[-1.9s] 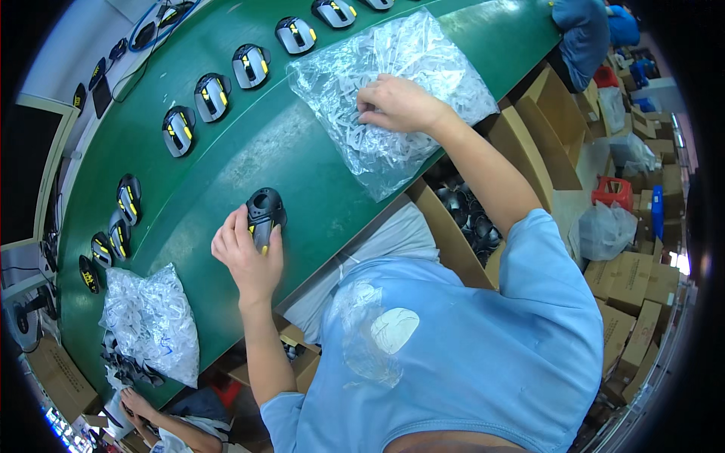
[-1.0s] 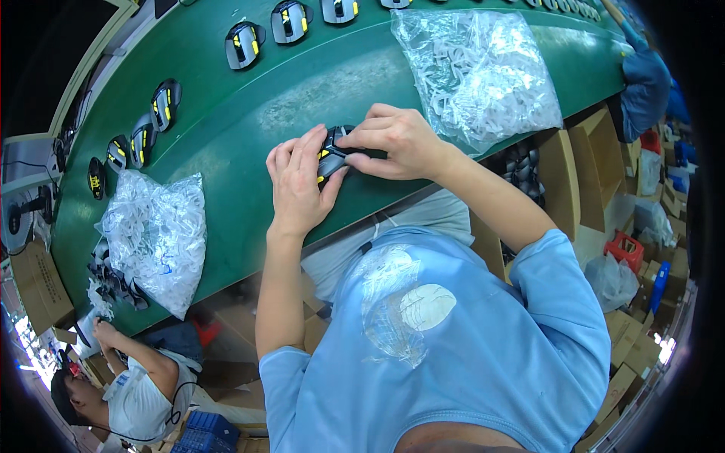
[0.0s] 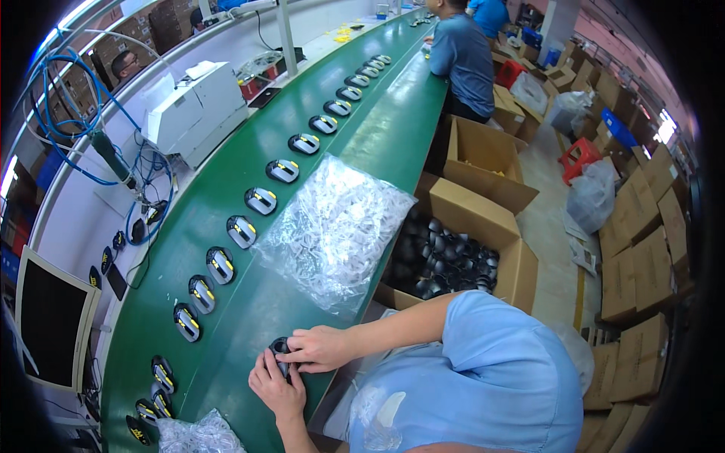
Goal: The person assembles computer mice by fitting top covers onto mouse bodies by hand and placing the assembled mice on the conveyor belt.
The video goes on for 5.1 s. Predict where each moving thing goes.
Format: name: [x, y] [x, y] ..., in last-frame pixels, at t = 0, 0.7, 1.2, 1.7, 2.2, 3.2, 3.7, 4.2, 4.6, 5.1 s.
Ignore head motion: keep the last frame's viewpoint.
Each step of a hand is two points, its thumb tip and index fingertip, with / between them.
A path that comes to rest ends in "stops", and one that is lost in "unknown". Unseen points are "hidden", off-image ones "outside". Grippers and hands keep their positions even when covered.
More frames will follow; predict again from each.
black and yellow mouse body: [281, 356] [263, 362] [264, 365] [269, 362] [287, 356] [292, 358] [293, 359] [297, 356] [299, 356] [305, 352]
grey mouse top cover: hidden hidden [418, 283] [419, 267] [306, 322] [294, 343] [293, 347] [298, 347] [296, 349] [304, 343]
left hand: [292, 364]/[265, 349] [272, 367]/[247, 350] [272, 370]/[246, 354] [275, 370]/[250, 353] [299, 364]/[268, 346] [303, 362]/[274, 345] [307, 361]/[275, 347] [310, 354]/[279, 344] [310, 350]/[283, 341] [312, 346]/[284, 339]
right hand: [299, 370]/[277, 357] [411, 286]/[411, 282] [420, 287]/[421, 278] [419, 272]/[419, 272] [324, 322]/[306, 311] [307, 346]/[278, 338] [303, 346]/[287, 340] [307, 345]/[293, 341] [303, 348]/[293, 339] [297, 344]/[298, 325]

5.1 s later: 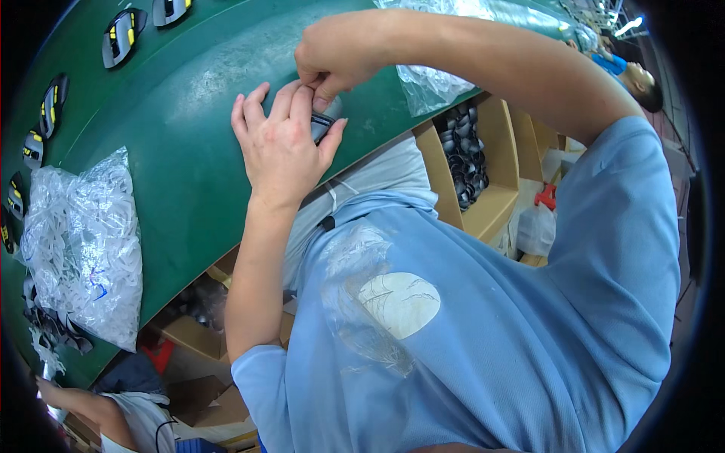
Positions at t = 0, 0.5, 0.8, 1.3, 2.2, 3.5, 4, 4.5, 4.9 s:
black and yellow mouse body: [321, 121] [123, 82] [109, 76] [90, 67] stops
black and yellow mouse body: [122, 37] [122, 37] [151, 18] [232, 107] [297, 111] [283, 110] [285, 110] [286, 111] [240, 117]
grey mouse top cover: [328, 109] [129, 68] hidden hidden hidden hidden hidden hidden hidden
left hand: [335, 119]/[309, 86] [140, 68]/[114, 62] [168, 17]/outside [251, 118]/[219, 72] [311, 124]/[309, 96] [295, 117]/[289, 91] [306, 116]/[291, 81] [298, 125]/[291, 90] [266, 121]/[254, 83]
right hand: [316, 105]/[334, 84] [368, 144]/[364, 133] [414, 115]/[408, 110] [392, 62]/[393, 54] [333, 97]/[315, 94] [339, 82]/[341, 78] [319, 100]/[316, 91] [316, 132]/[293, 110] [428, 142]/[426, 138]

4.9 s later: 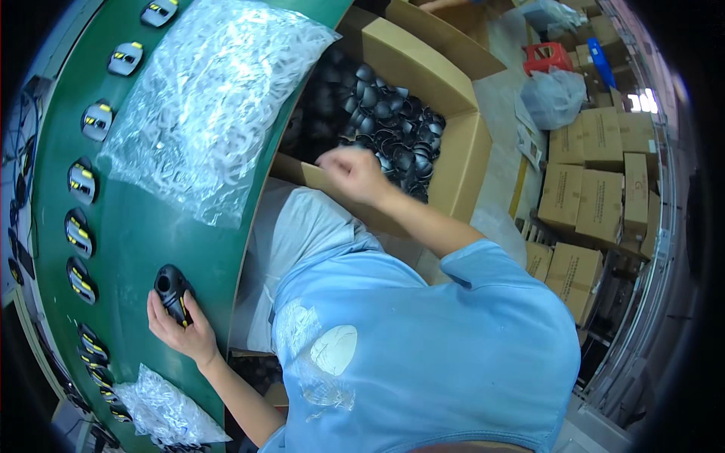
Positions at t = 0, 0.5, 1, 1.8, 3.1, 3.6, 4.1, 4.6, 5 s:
black and yellow mouse body: [173, 293] [172, 299] [187, 281] stops
grey mouse top cover: hidden [354, 133] [213, 252] [180, 269] [178, 278] [180, 271] [179, 273] [178, 250] [178, 276]
left hand: [182, 292]/[153, 287] [181, 296]/[152, 291] [198, 286]/[160, 277] stops
right hand: [324, 164]/[322, 159] [354, 137]/[355, 135] [212, 238]/[190, 226] [159, 260]/[163, 262] [192, 283]/[159, 283] [195, 278]/[162, 279] [198, 284]/[158, 282] [196, 260]/[154, 257] [197, 283]/[161, 282]

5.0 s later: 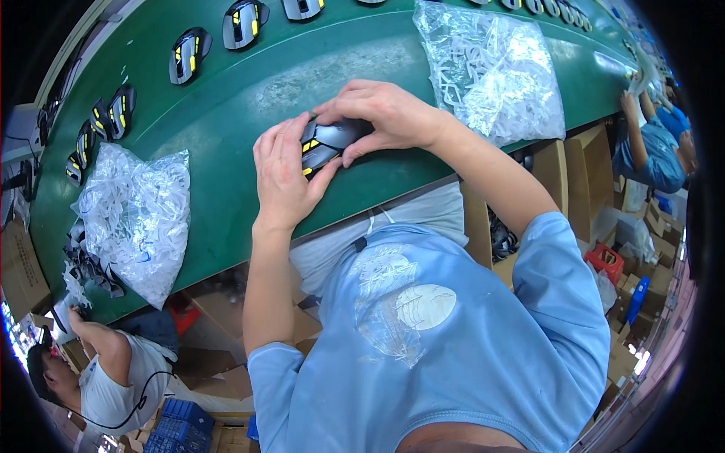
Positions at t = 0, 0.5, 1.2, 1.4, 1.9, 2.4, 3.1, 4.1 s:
black and yellow mouse body: [326, 144] [329, 143] [348, 154] [352, 156] [356, 161] [303, 141] [145, 90] [145, 90]
black and yellow mouse body: [188, 54] [188, 54] [188, 54] [188, 54] [188, 54] [188, 54] [194, 51] [337, 145]
grey mouse top cover: [343, 133] [347, 130] [356, 145] [357, 148] [364, 153] [312, 129] hidden hidden
left hand: [332, 158]/[308, 112] [337, 160]/[311, 115] [360, 164]/[335, 126] [365, 165]/[347, 130] [370, 168]/[352, 134] [316, 145]/[297, 113] [213, 49]/[172, 44] [352, 159]/[339, 118]
right hand: [350, 156]/[322, 118] [358, 149]/[335, 117] [370, 156]/[355, 131] [367, 153]/[365, 131] [361, 156]/[386, 142] [359, 162]/[363, 153] [480, 102]/[479, 99] [355, 139]/[357, 130]

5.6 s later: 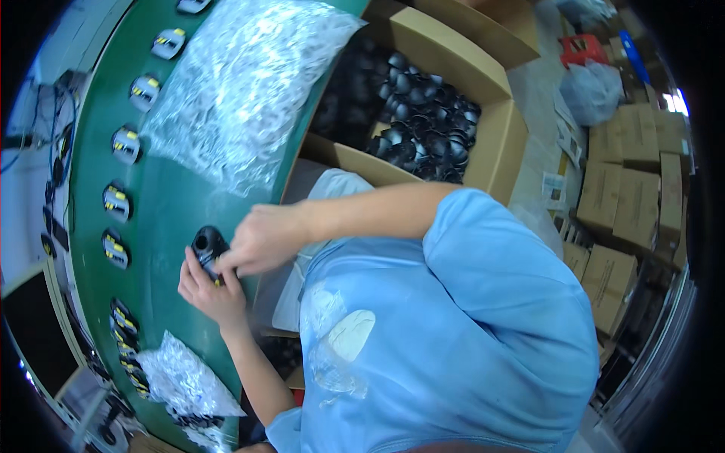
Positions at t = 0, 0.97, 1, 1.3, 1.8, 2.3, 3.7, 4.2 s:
black and yellow mouse body: [212, 254] [224, 250] [226, 248] [231, 245] [233, 242] [233, 237] hidden [234, 233]
grey mouse top cover: hidden [372, 82] [351, 90] [219, 240] [225, 233] [226, 228] stops
left hand: [223, 256]/[190, 244] [234, 256]/[192, 246] [236, 252]/[193, 243] [240, 251]/[195, 243] [245, 251]/[198, 239] [246, 248]/[199, 236] unknown
right hand: [247, 271]/[220, 271] [379, 89]/[370, 69] [368, 88]/[356, 67] [212, 227]/[203, 227] [240, 237]/[208, 230] [241, 233]/[214, 223] stops

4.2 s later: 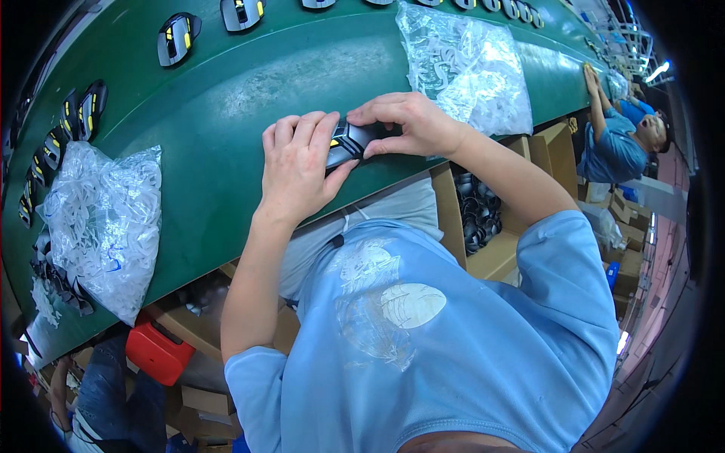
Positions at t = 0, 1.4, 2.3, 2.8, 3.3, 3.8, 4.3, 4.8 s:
black and yellow mouse body: [349, 142] [345, 140] [128, 83] [133, 72] stops
black and yellow mouse body: [177, 40] [177, 40] [177, 40] [201, 41] [324, 109] [326, 99] [312, 136] [307, 146]
grey mouse top cover: [367, 133] [355, 130] [134, 73] hidden hidden hidden hidden hidden
small translucent plastic strip: hidden hidden hidden hidden hidden hidden [338, 102] [305, 141]
left hand: [345, 161]/[335, 113] [362, 150]/[346, 113] [141, 71]/[117, 72] [222, 34]/[192, 13] [333, 134]/[317, 102] [338, 126]/[321, 93] [322, 158]/[295, 116] [318, 155]/[298, 115]
right hand: [368, 153]/[352, 120] [356, 132]/[361, 114] [404, 173]/[397, 170] [432, 74]/[436, 72] [440, 54]/[438, 50] [462, 31]/[453, 25] [360, 116]/[346, 102] [322, 140]/[317, 132]

